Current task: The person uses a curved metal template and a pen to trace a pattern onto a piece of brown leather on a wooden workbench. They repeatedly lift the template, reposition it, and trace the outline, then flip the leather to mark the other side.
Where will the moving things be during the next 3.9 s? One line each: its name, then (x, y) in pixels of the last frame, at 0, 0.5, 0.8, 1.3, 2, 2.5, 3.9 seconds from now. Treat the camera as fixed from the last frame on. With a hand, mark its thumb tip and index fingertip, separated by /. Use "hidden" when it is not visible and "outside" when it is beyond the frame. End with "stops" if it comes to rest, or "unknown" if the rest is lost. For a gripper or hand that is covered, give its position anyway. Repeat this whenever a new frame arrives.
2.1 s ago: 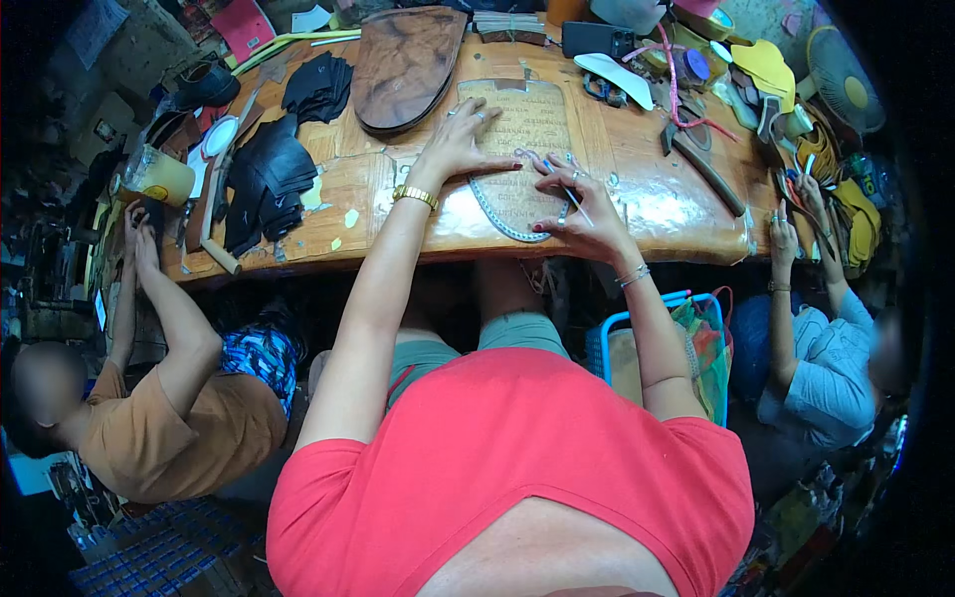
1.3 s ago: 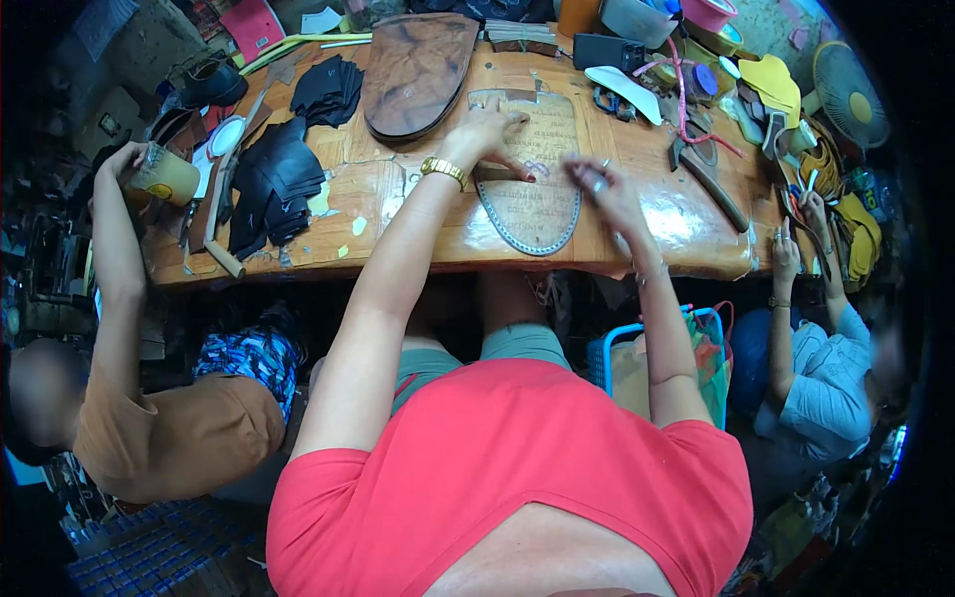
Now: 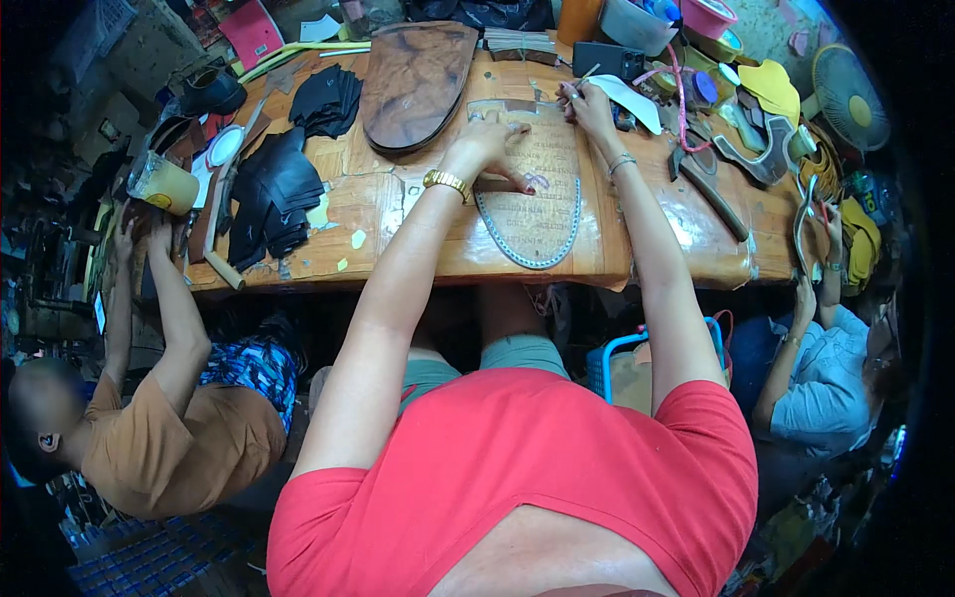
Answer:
thin silver pen: (583, 79) (564, 76) (588, 85) (502, 83) (500, 70) (608, 78) (598, 174)
right hand: (560, 85)/(559, 96) (547, 87)/(547, 95) (574, 97)/(577, 103) (489, 83)/(488, 83) (487, 88)/(489, 85) (582, 81)/(575, 84) (585, 171)/(586, 174)

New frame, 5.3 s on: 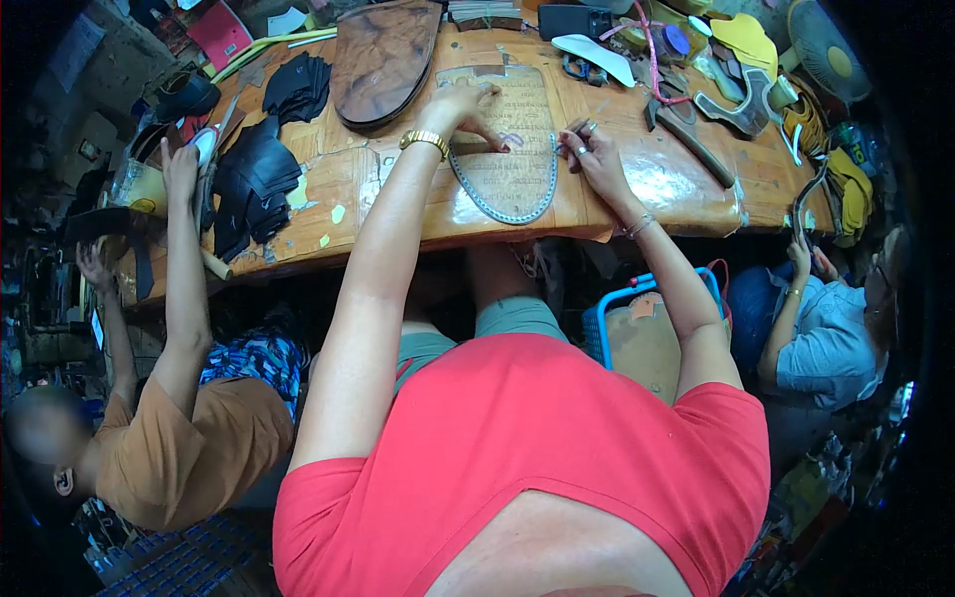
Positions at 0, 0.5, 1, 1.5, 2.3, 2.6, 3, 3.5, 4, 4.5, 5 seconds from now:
thin silver pen: (576, 131) (569, 145) (578, 145) (579, 142) (562, 157) (562, 159) (566, 164) (561, 171) (562, 176) stops
right hand: (564, 138)/(564, 143) (557, 150)/(558, 153) (566, 148)/(565, 154) (569, 145)/(566, 149) (554, 162)/(557, 159) (553, 164)/(557, 163) (555, 169)/(559, 172) (550, 179)/(554, 178) (549, 188)/(554, 189) (544, 187)/(548, 188) (544, 191)/(547, 193)

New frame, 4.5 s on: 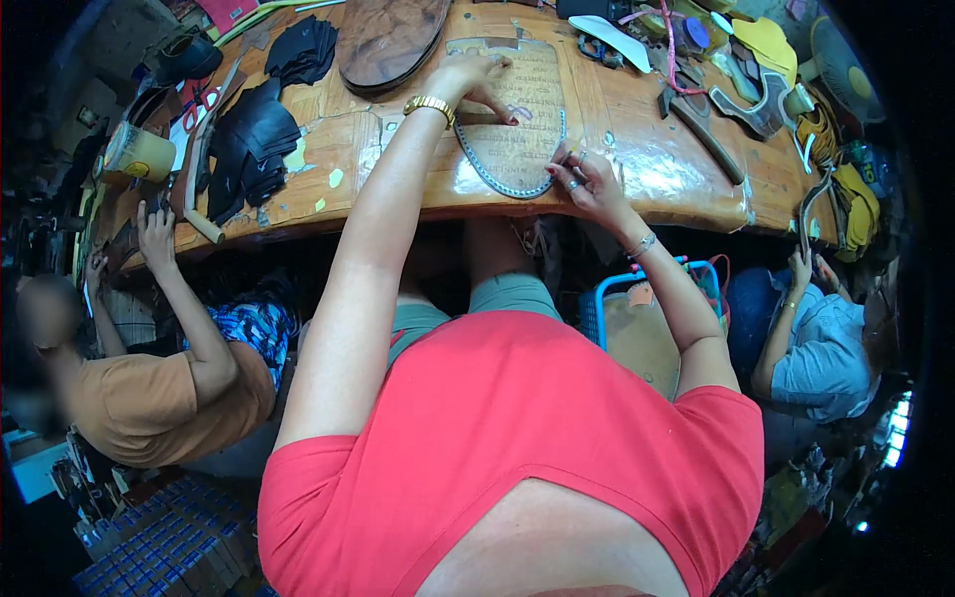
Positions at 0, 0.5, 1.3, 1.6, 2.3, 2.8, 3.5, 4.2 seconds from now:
thin silver pen: (564, 163) (568, 158) (554, 161) (556, 158) (540, 162) (528, 166) (521, 161) (513, 153)
right hand: (553, 164)/(556, 166) (552, 168)/(554, 171) (542, 175)/(544, 175) (539, 174)/(539, 175) (527, 180)/(531, 181) (518, 181)/(517, 178) (511, 178)/(514, 179) (502, 169)/(506, 171)

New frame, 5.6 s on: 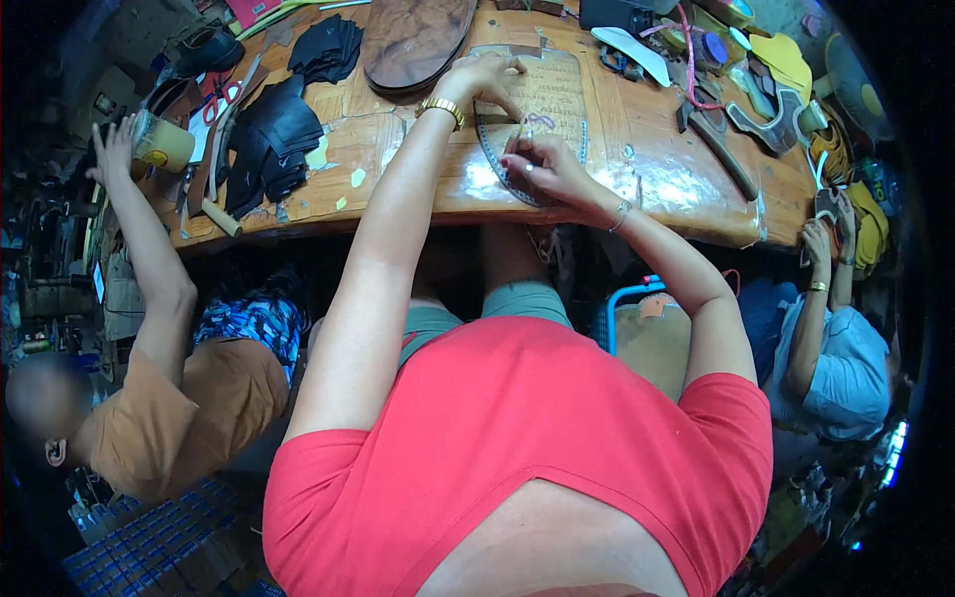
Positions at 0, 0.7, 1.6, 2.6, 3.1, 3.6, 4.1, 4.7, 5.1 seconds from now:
thin silver pen: (518, 143) (513, 135) (520, 122) (506, 140) (506, 124) (498, 124) (503, 103) (494, 106) (489, 103)
left hand: (515, 122)/(519, 70) (513, 117)/(518, 70) (492, 130)/(487, 106) (503, 182)/(480, 96) unknown
right hand: (506, 161)/(505, 165) (500, 157)/(505, 155) (499, 150)/(506, 151) (494, 147)/(499, 145) (491, 138)/(497, 133) (485, 137)/(492, 130) (490, 118)/(492, 120) (485, 117)/(487, 115) (482, 117)/(486, 112)

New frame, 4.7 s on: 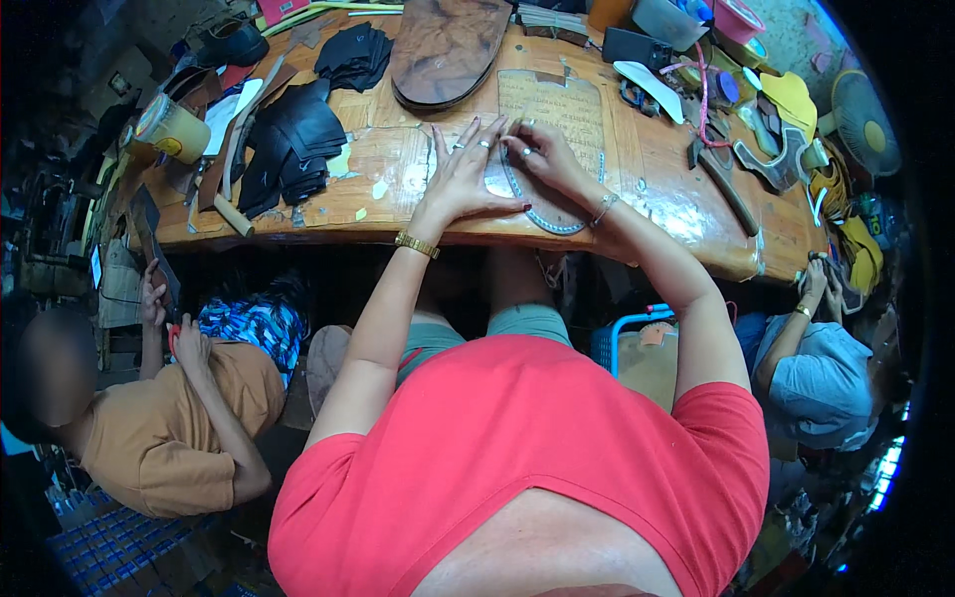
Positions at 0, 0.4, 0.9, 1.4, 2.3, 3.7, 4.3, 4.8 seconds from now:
tan curved template with perforated edge: (554, 137) (554, 136) (556, 138) (554, 137) (553, 143) (653, 160) (661, 171) (664, 173)
thin silver pen: (516, 131) (512, 127) (526, 117) (515, 121) (625, 143) (715, 220) (706, 199) (548, 124)
brown rounded leather piece: hidden hidden hidden hidden hidden (551, 140) (520, 181) (522, 185)
left hand: (522, 208)/(502, 119) (523, 207)/(501, 118) (524, 210)/(495, 115) (523, 206)/(489, 106) (525, 208)/(497, 109) (524, 128)/(501, 101) (474, 156)/(462, 132) (481, 180)/(470, 134)
right hand: (508, 141)/(509, 140) (504, 140)/(508, 136) (513, 129)/(511, 131) (502, 130)/(507, 124) (607, 139)/(615, 129) (695, 187)/(707, 186) (697, 151)/(689, 136) (503, 134)/(504, 141)

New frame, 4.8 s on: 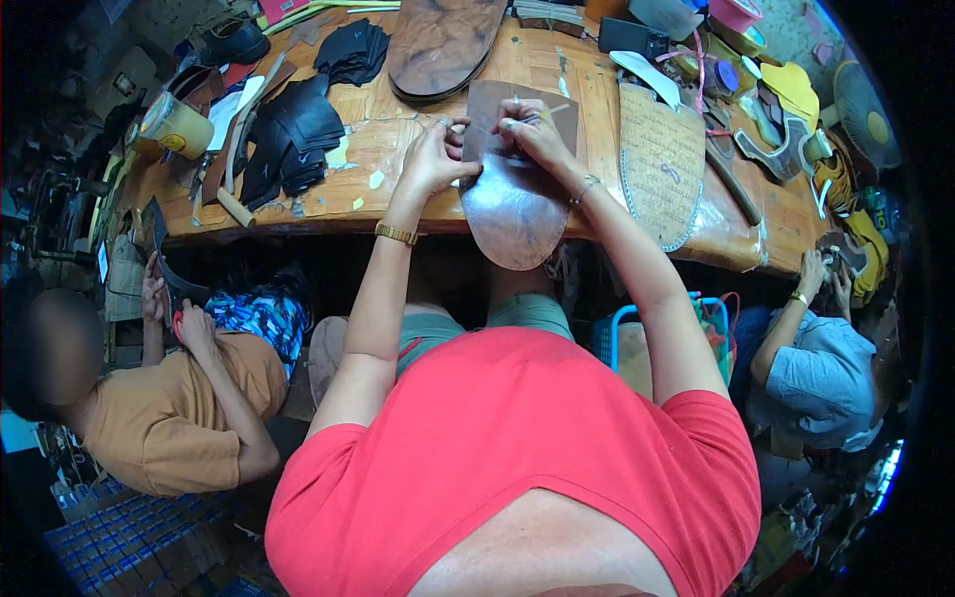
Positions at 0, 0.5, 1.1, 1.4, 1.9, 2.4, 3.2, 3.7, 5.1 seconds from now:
thin silver pen: (543, 113) (522, 117) (587, 106) (648, 171) (638, 200) (637, 193) (595, 162) (586, 158) (669, 171)
brown rounded leather piece: (519, 175) (521, 176) (521, 171) (524, 152) (436, 33) (443, 39) stops
brown rounded leather piece: hidden hidden hidden hidden hidden hidden (350, 381) (339, 389) (554, 139)
left hand: (478, 170)/(466, 125) (477, 170)/(467, 131) (478, 168)/(467, 128) (481, 139)/(486, 108) (390, 22)/(376, 4) (405, 22)/(387, 8) (380, 382)/(327, 366) (350, 376)/(347, 367) (532, 207)/(526, 139)
right hand: (498, 124)/(500, 131) (490, 136)/(501, 140) (573, 101)/(566, 101) (625, 155)/(617, 153) (610, 173)/(606, 168) (613, 171)/(609, 165) (563, 151)/(555, 143) (577, 145)/(563, 138) (650, 160)/(670, 162)

